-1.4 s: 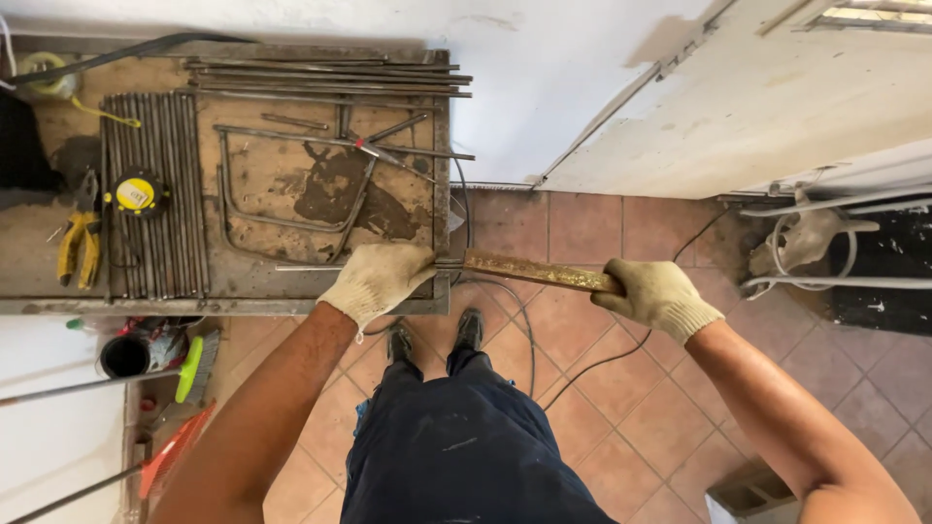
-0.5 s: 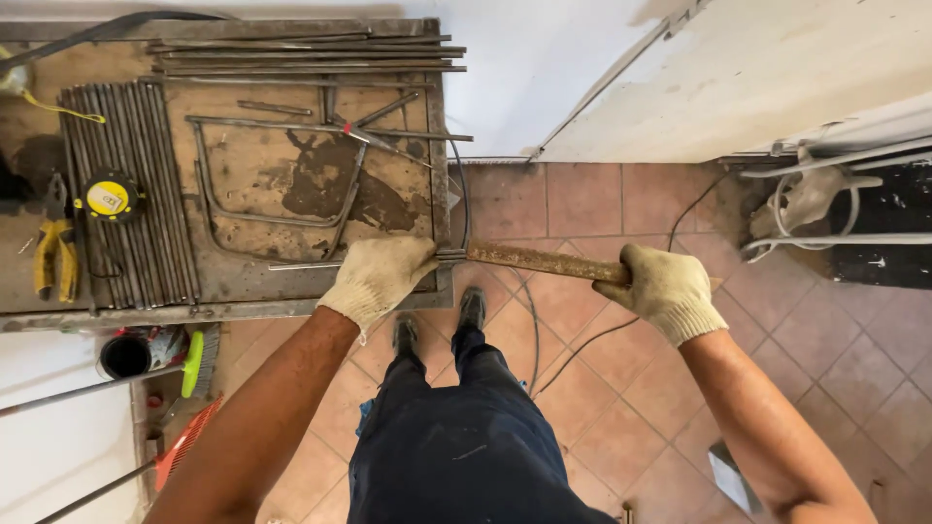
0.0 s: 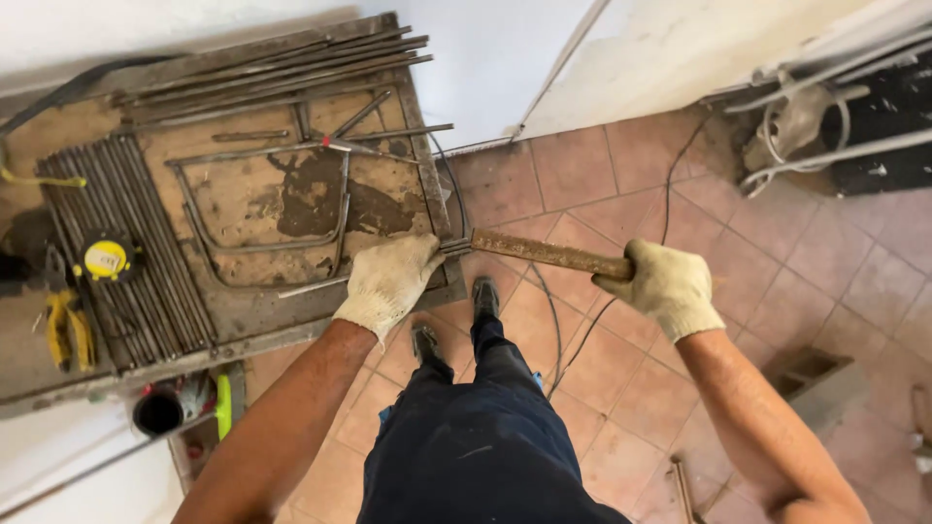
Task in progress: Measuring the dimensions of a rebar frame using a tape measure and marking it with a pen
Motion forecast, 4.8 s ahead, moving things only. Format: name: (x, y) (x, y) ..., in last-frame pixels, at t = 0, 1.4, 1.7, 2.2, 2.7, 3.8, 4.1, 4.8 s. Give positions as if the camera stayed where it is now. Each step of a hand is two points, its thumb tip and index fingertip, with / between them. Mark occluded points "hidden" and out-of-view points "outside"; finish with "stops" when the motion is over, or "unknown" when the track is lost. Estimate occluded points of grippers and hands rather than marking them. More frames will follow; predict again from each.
rusty square metal tube: (556, 256) (555, 295) (549, 301) (531, 315) (506, 333) (586, 341) (566, 245) (314, 153)
thin steel rebar rod: (425, 255) (428, 254) (428, 256) (430, 256) (425, 257) (422, 260) (423, 257) (407, 302)
left hand: (445, 257)/(428, 261) (447, 257)/(425, 265) (446, 256)/(428, 260) (443, 257)/(426, 264) (445, 255)/(426, 267) (452, 266)/(433, 248) (448, 255)/(439, 269) (457, 295)/(449, 304)
right hand: (596, 284)/(629, 267) (587, 327)/(596, 338) (579, 337)/(590, 351) (556, 361)/(555, 374) (508, 382)/(506, 399) (590, 409)/(591, 417) (591, 319)/(601, 287) (378, 177)/(364, 136)

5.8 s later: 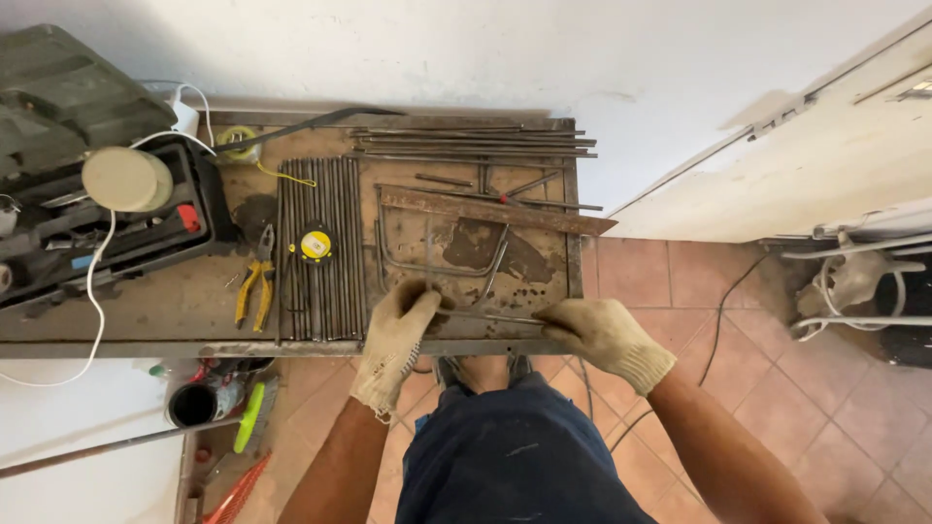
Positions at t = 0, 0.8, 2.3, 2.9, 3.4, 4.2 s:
thin steel rebar rod: (473, 314) (472, 290) (482, 296) stops
yellow and black tape measure: (316, 245) (316, 245) (452, 278) (555, 310) (498, 284) (473, 282)
marker pen with red end: (521, 204) (521, 204) (508, 196) (587, 310) (627, 285) (608, 273)
left hand: (446, 293)/(449, 287) (436, 269)/(416, 280) (464, 300)/(457, 241) (593, 319)/(586, 269) (532, 280)/(529, 290) (495, 277)/(478, 287)
right hand: (545, 330)/(541, 313) (552, 296)/(555, 277) (525, 201)/(510, 195) (561, 311)/(558, 298) (615, 287)/(611, 284) (601, 276)/(598, 278)

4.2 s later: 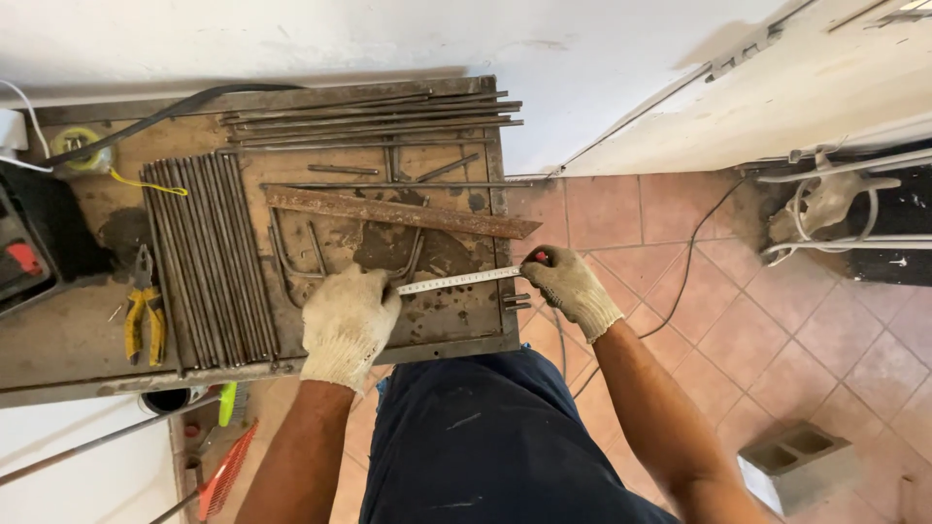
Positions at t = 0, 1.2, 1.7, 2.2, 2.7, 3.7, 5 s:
marker pen with red end: (540, 258) (555, 290) (591, 265) (587, 266) (580, 267) (494, 308) (492, 311)
right hand: (525, 270)/(525, 270) (500, 287)/(489, 273) (544, 257)/(543, 241) (540, 255)/(538, 243) (535, 254)/(530, 246) (455, 304)/(452, 293) (448, 301)/(454, 287)

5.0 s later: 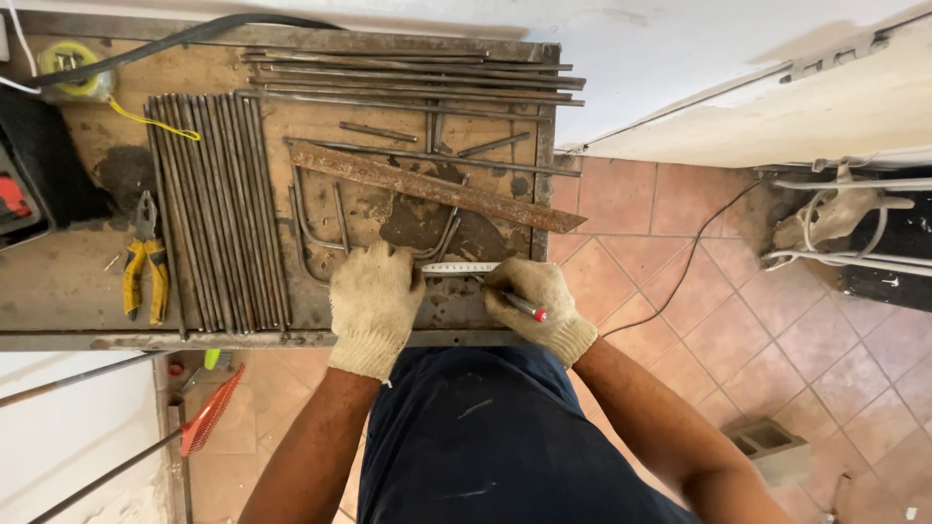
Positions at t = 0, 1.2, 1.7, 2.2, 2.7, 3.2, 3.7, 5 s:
thin steel rebar rod: (430, 274) (430, 274) (430, 274) (430, 274) (398, 274) (454, 325) (503, 331) (489, 311)
yellow and black tape measure: (406, 272) (406, 273) (431, 287) (246, 278) (240, 271) stops
marker pen with red end: (518, 303) (518, 303) (640, 282) (488, 120) (487, 134) stops
left hand: (418, 278)/(402, 277) (413, 284)/(402, 284) (455, 293)/(439, 287) (251, 242)/(233, 229) (311, 233)/(311, 214) (424, 327)/(419, 302) (489, 351)/(488, 319) (482, 341)/(490, 321)
right hand: (480, 291)/(486, 276) (482, 293)/(484, 282) (547, 262)/(537, 253) (497, 192)/(507, 174) (489, 281)/(492, 257) (546, 309)/(553, 293) (589, 322)/(595, 300) (586, 316)/(593, 292)

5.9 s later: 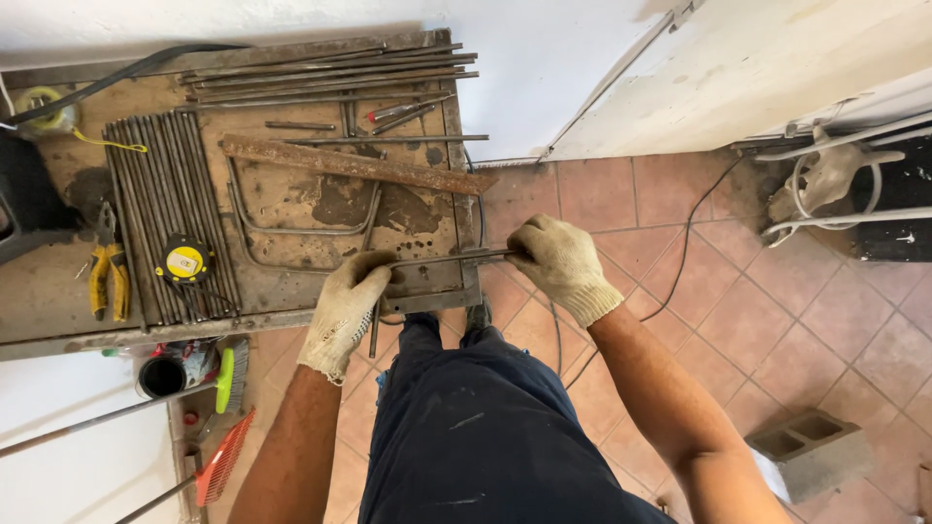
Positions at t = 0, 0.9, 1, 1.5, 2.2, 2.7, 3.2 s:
yellow and black tape measure: (185, 262) (185, 262) (185, 262) (193, 260) (308, 309) (448, 309) (412, 308)
marker pen with red end: (392, 112) (392, 112) (392, 112) (392, 112) (400, 110) (480, 303) (610, 252)
left hand: (392, 270)/(397, 258) (368, 279)/(364, 276) (365, 280)/(361, 277) (230, 273)/(173, 253) (269, 310)/(291, 239) (470, 330)/(464, 251) (429, 305)/(435, 311)
right hand: (512, 262)/(517, 241) (497, 264)/(499, 244) (499, 264)/(502, 243) (498, 247)/(505, 224) (392, 107)/(402, 114) (461, 322)/(457, 288) (586, 254)/(572, 250)

